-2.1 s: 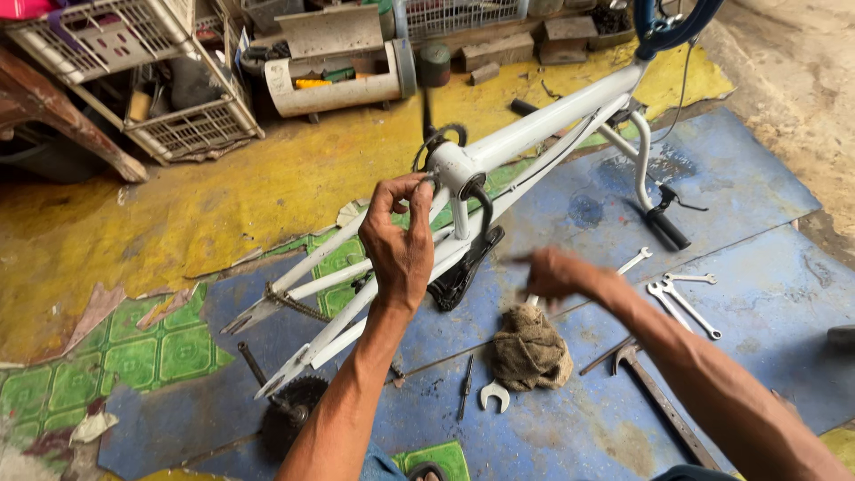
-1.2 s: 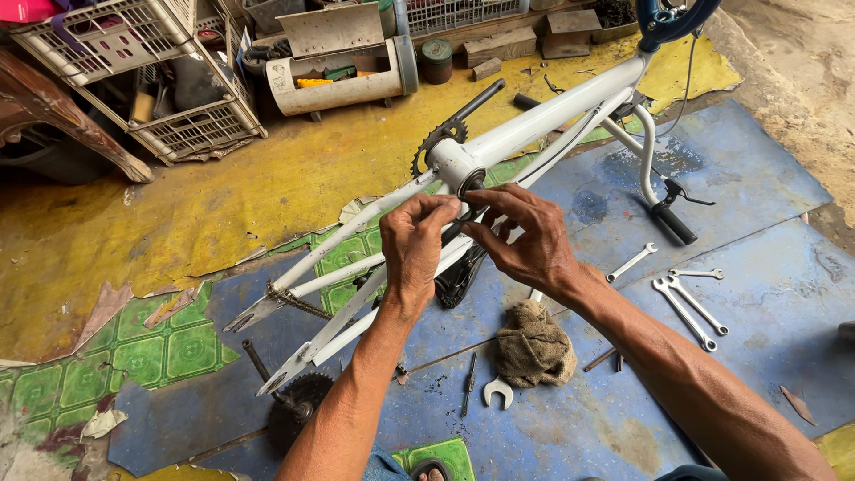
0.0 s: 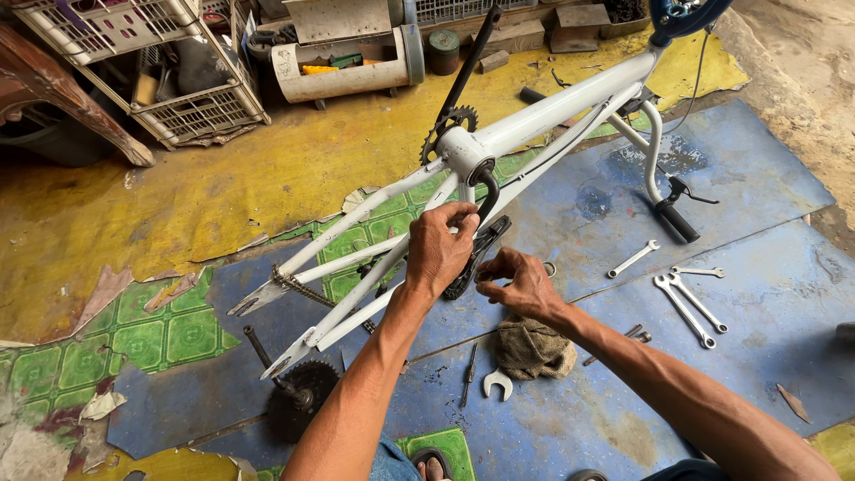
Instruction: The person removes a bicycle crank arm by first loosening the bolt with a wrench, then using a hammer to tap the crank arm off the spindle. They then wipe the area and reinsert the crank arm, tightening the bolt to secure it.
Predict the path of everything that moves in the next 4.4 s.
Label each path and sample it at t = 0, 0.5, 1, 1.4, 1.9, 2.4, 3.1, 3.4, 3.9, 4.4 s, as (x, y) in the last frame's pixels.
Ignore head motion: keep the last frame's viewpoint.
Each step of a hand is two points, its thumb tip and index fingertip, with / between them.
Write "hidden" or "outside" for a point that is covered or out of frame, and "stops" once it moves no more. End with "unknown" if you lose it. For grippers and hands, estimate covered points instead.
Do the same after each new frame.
small metal locknut: hidden hidden hidden hidden (486, 214) (495, 191) (494, 180) stops
left hand: (476, 213)/(476, 208) (478, 222)/(478, 209) (479, 222)/(481, 209) (482, 222)/(483, 210) (475, 213)/(472, 210) (480, 206)/(490, 211) (488, 191)/(500, 199) stops
right hand: (482, 286)/(489, 275) (452, 287)/(461, 273) (455, 275)/(464, 261) (471, 250)/(483, 243) (487, 219)/(497, 204) (491, 200)/(515, 169) (496, 193)/(499, 168) (493, 191)/(498, 165) (491, 192)/(496, 166) (487, 185)/(496, 164)

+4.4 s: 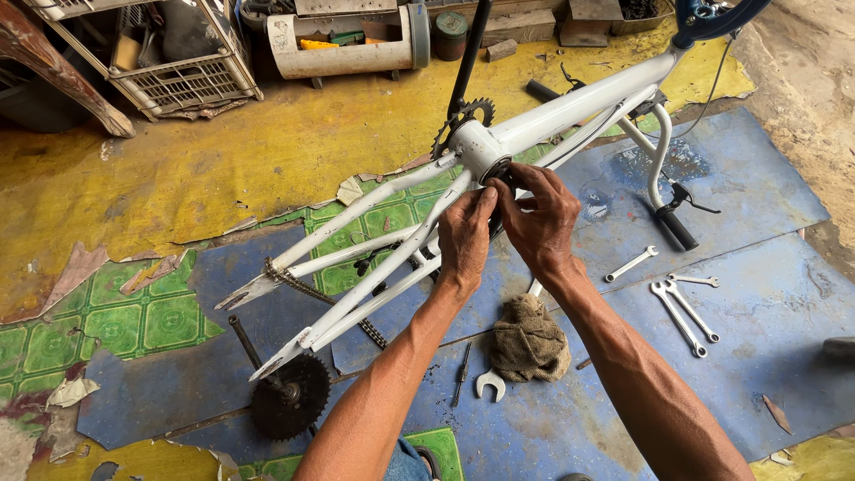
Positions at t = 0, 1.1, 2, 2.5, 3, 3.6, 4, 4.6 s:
left hand: (491, 189)/(502, 195) (483, 190)/(497, 197) (482, 191)/(497, 199) (482, 191)/(497, 206) (482, 190)/(496, 202) (482, 190)/(496, 207) stops
right hand: (495, 183)/(506, 162) (502, 169)/(504, 183) (494, 181)/(505, 173) (491, 184)/(504, 170) (492, 183)/(505, 162) (490, 188)/(510, 165) (494, 183)/(505, 174) (493, 180)/(506, 182)

